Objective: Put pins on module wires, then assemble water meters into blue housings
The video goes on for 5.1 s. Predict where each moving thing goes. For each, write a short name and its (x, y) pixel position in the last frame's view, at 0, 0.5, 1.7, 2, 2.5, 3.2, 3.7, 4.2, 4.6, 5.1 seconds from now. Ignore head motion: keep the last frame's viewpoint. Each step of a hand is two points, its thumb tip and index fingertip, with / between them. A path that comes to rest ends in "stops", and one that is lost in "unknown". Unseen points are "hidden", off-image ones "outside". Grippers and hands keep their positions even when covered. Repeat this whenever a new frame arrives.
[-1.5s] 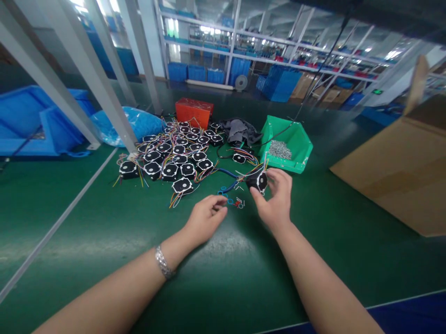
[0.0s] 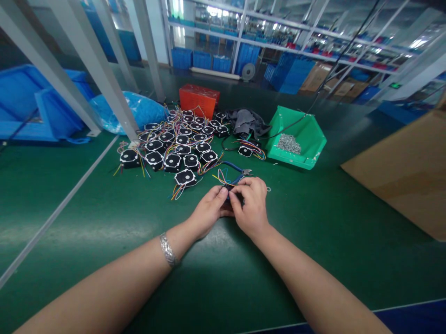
black wired module with white rim: (230, 195) (224, 192) (225, 190) (223, 192) (224, 193) (228, 197) (226, 193) (226, 191) (224, 190) (222, 189)
left hand: (230, 189)/(231, 194) (220, 186)/(224, 187) (226, 191)/(224, 181) (225, 189)/(222, 185) (230, 202)/(226, 183) (231, 206)/(230, 185) (232, 200)/(228, 183) (232, 199)/(227, 182) (231, 197)/(224, 182) (227, 193)/(224, 177)
right hand: (232, 192)/(231, 194) (257, 187)/(254, 184) (252, 193)/(246, 194) (249, 192)/(244, 188) (238, 196)/(242, 192) (241, 196)/(237, 194) (238, 195)/(240, 194) (237, 199)/(236, 200) (233, 198)/(236, 200) (239, 194)/(242, 193)

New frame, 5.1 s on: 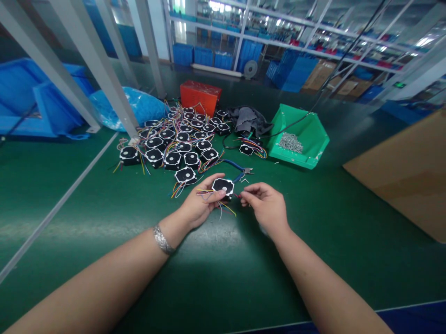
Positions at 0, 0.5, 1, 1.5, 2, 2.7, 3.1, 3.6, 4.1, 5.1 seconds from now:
black wired module with white rim: (223, 187) (230, 199) (230, 205) (229, 201) (227, 206) (231, 213) (231, 212) (221, 201) (211, 193) (199, 169)
blue-handled cutting pliers: (239, 172) (239, 172) (239, 172) (239, 172) (239, 172) (239, 172) (239, 172) (239, 172) (239, 172) (270, 177)
left hand: (228, 191)/(224, 175) (230, 197)/(229, 186) (232, 203)/(226, 189) (231, 197)/(221, 190) (232, 197)/(225, 191) (236, 206)/(230, 197) (236, 204)/(230, 199) (226, 189)/(219, 190) (237, 218)/(245, 207) (214, 189)/(217, 174)
right hand: (240, 192)/(243, 191) (247, 188)/(255, 190) (242, 191)/(242, 190) (243, 193)/(234, 191) (246, 182)/(247, 179) (239, 192)/(238, 190) (235, 193)/(234, 193) (241, 192)/(234, 187) (248, 182)/(243, 179) (280, 180)/(276, 182)

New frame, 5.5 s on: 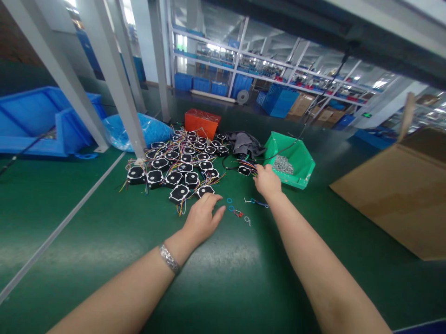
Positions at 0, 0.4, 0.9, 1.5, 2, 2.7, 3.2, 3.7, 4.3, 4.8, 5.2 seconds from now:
black wired module with white rim: (245, 170) (237, 189) (220, 209) (228, 219) (229, 220) (225, 217) (226, 214) (226, 213) (221, 207) stops
small blue ring: hidden (249, 201) (249, 201) (233, 210) (232, 210) (224, 210) (224, 208) (222, 205) (219, 201) hidden hidden
left hand: (222, 207)/(222, 199) (235, 218)/(224, 188) (220, 196)/(222, 200) (227, 201)/(228, 209) (229, 203)/(230, 211) (224, 198)/(228, 210) (223, 198)/(228, 209) (226, 202)/(229, 210) (216, 194)/(225, 202) (226, 214)/(223, 197) (224, 213)/(221, 196)
right hand: (256, 177)/(257, 169) (246, 176)/(246, 181) (256, 194)/(254, 194) (237, 205)/(237, 207) (236, 205)/(233, 207) (244, 207)/(242, 208) (241, 209)/(239, 212) (239, 208)/(234, 210) (243, 207)/(237, 204) (240, 205)/(233, 204) (236, 208)/(235, 207)

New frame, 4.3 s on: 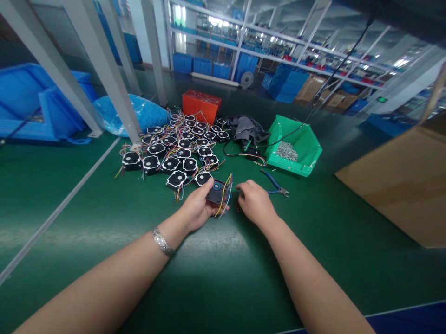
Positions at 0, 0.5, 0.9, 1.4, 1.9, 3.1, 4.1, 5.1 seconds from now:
black wired module with white rim: (219, 193) (220, 194) (219, 193) (220, 193) (221, 194) (225, 198) (221, 193) (229, 205)
left hand: (214, 180)/(223, 188) (225, 201)/(221, 183) (223, 200)/(220, 183) (226, 201)/(220, 184) (226, 201)/(223, 185) (226, 212)/(226, 187) (223, 206)/(221, 183) (229, 200)/(229, 193)
right hand: (243, 194)/(237, 191) (239, 191)/(232, 191) (236, 194)/(235, 194) (236, 195)/(233, 197) (235, 193)/(229, 194) (240, 190)/(236, 192) (254, 182)/(250, 179) (239, 190)/(240, 191)

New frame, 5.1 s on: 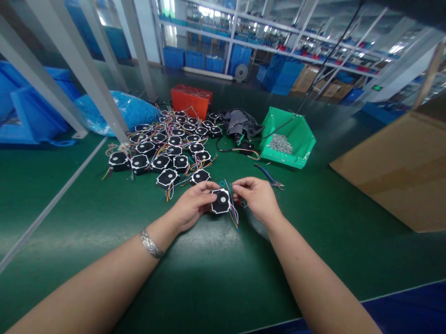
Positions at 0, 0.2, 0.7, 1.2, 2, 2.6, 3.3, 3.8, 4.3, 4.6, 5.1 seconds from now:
black wired module with white rim: (220, 201) (220, 202) (221, 204) (215, 194) (212, 206) (215, 213) (209, 205) (199, 196) (191, 179) stops
black wired module with white rim: (246, 146) (246, 146) (246, 146) (246, 146) (246, 146) (246, 146) (246, 146) (246, 146) (246, 146) (244, 145) (238, 165)
left hand: (219, 196)/(220, 189) (219, 196)/(220, 189) (221, 197)/(222, 190) (213, 188)/(214, 184) (220, 195)/(216, 186) (224, 201)/(220, 189) (218, 192)/(214, 186) (228, 215)/(229, 214) (209, 197)/(211, 183) (210, 195)/(213, 177) (228, 200)/(227, 192)
right hand: (231, 185)/(232, 186) (233, 184)/(232, 181) (230, 188)/(225, 190) (243, 185)/(235, 181) (236, 194)/(232, 191) (224, 195)/(221, 195) (227, 191)/(220, 188) (238, 184)/(232, 180) (252, 155)/(248, 152) (248, 150)/(246, 145) (235, 173)/(239, 156)

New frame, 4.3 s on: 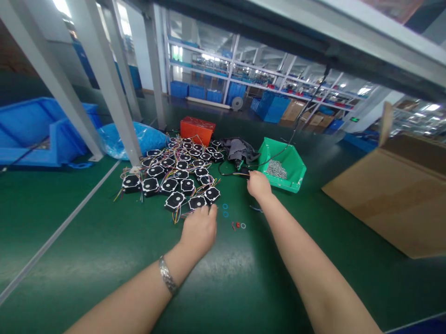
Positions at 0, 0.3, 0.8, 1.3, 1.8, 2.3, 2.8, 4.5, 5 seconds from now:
black wired module with white rim: (245, 172) (243, 170) (241, 190) (219, 218) (222, 218) (222, 219) (214, 215) (222, 217) (220, 215)
left hand: (214, 220)/(215, 206) (214, 218)/(217, 201) (232, 224)/(231, 215) (220, 214)/(218, 209) (222, 207)/(220, 210) (226, 210)/(222, 209) (223, 210)/(218, 210) (234, 227)/(227, 218) (232, 221)/(223, 214)
right hand: (251, 180)/(247, 176) (247, 175)/(245, 169) (237, 197)/(240, 182) (230, 208)/(230, 209) (232, 210)/(231, 213) (226, 217)/(224, 221) (236, 207)/(233, 203) (268, 171)/(269, 168) (272, 171)/(271, 170)

